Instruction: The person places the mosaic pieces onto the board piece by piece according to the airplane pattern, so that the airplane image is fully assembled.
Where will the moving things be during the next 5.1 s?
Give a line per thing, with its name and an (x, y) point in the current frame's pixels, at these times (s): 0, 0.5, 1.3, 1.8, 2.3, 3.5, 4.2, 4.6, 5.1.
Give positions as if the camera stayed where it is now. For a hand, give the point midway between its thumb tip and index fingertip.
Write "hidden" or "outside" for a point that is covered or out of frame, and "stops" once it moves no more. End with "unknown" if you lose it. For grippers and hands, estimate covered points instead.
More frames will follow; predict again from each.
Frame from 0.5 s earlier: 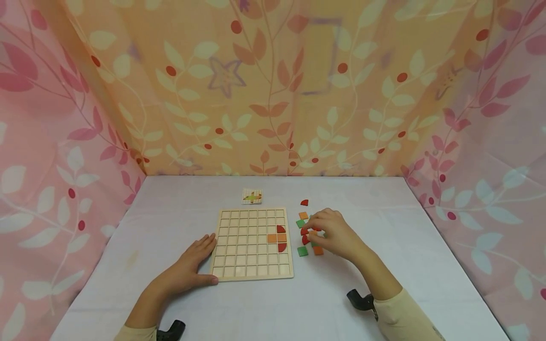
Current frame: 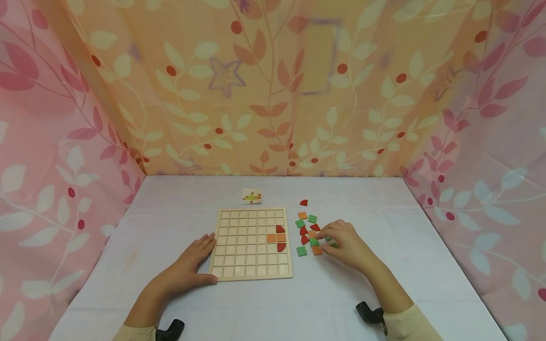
orange square tile: (317, 251) (317, 251) (317, 251) (317, 252) (316, 249) (294, 239) (278, 241) (274, 243) (272, 247)
right hand: (317, 245) (320, 250) (318, 254) (318, 255) (317, 252) (292, 242) (277, 243) (272, 247) (272, 250)

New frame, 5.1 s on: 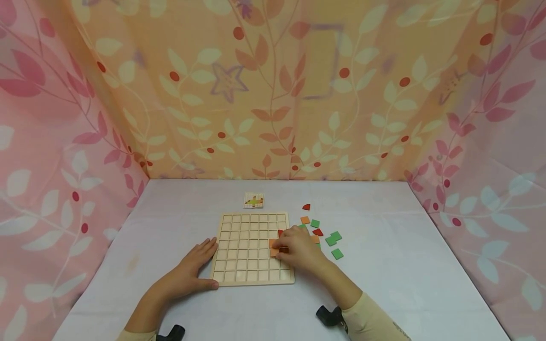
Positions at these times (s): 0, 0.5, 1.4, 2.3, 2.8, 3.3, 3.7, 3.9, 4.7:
right hand: (273, 255) (270, 256) (271, 254) (286, 239) (331, 224) (341, 229) (338, 232) (337, 234) (337, 238)

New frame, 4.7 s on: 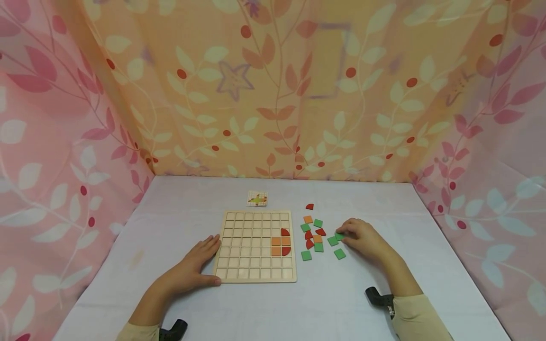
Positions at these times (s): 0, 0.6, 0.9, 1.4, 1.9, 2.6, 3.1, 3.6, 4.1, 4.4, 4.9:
green square tile: (339, 237) (341, 229) (337, 225) (316, 221) (293, 224) (272, 236) (266, 240) stops
right hand: (339, 238) (342, 232) (337, 227) (316, 223) (292, 227) (269, 238) (264, 241) (263, 241) (268, 235) (285, 230) (320, 233)

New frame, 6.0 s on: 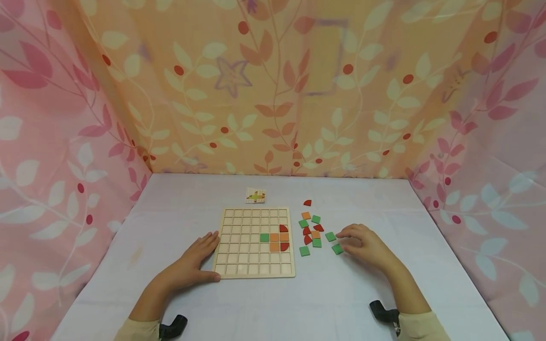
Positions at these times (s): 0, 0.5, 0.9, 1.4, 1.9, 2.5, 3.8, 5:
green square tile: (338, 249) (338, 249) (338, 249) (338, 251) (340, 246) (339, 235) (278, 234) (265, 247)
right hand: (340, 244) (339, 250) (338, 252) (337, 254) (340, 250) (339, 238) (276, 236) (262, 249)

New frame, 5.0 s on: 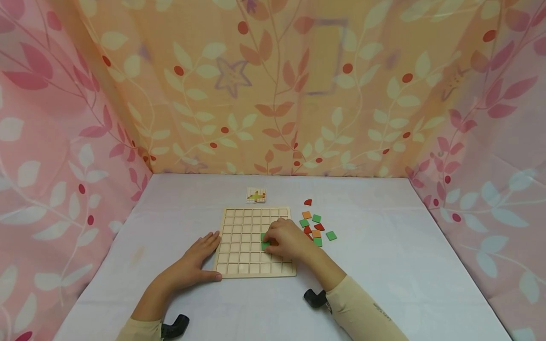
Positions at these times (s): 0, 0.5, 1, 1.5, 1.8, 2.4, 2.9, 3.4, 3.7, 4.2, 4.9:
green square tile: (331, 235) (331, 235) (331, 235) (331, 235) (331, 235) (331, 235) (331, 235) (332, 236) (332, 236) (332, 235) (314, 224)
right hand: (262, 249) (262, 250) (270, 241) (296, 231) (311, 226) (327, 229) (330, 237) (331, 237) (331, 238) (331, 238) (313, 227)

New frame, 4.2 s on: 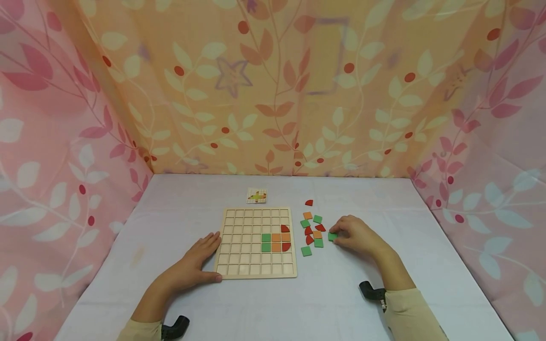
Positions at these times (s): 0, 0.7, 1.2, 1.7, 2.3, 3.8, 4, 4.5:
green square tile: (333, 236) (315, 225) (290, 223) (270, 228) (259, 235) (256, 238) stops
right hand: (332, 239) (314, 228) (288, 226) (268, 230) (255, 238) (256, 232) (264, 228) (293, 226)

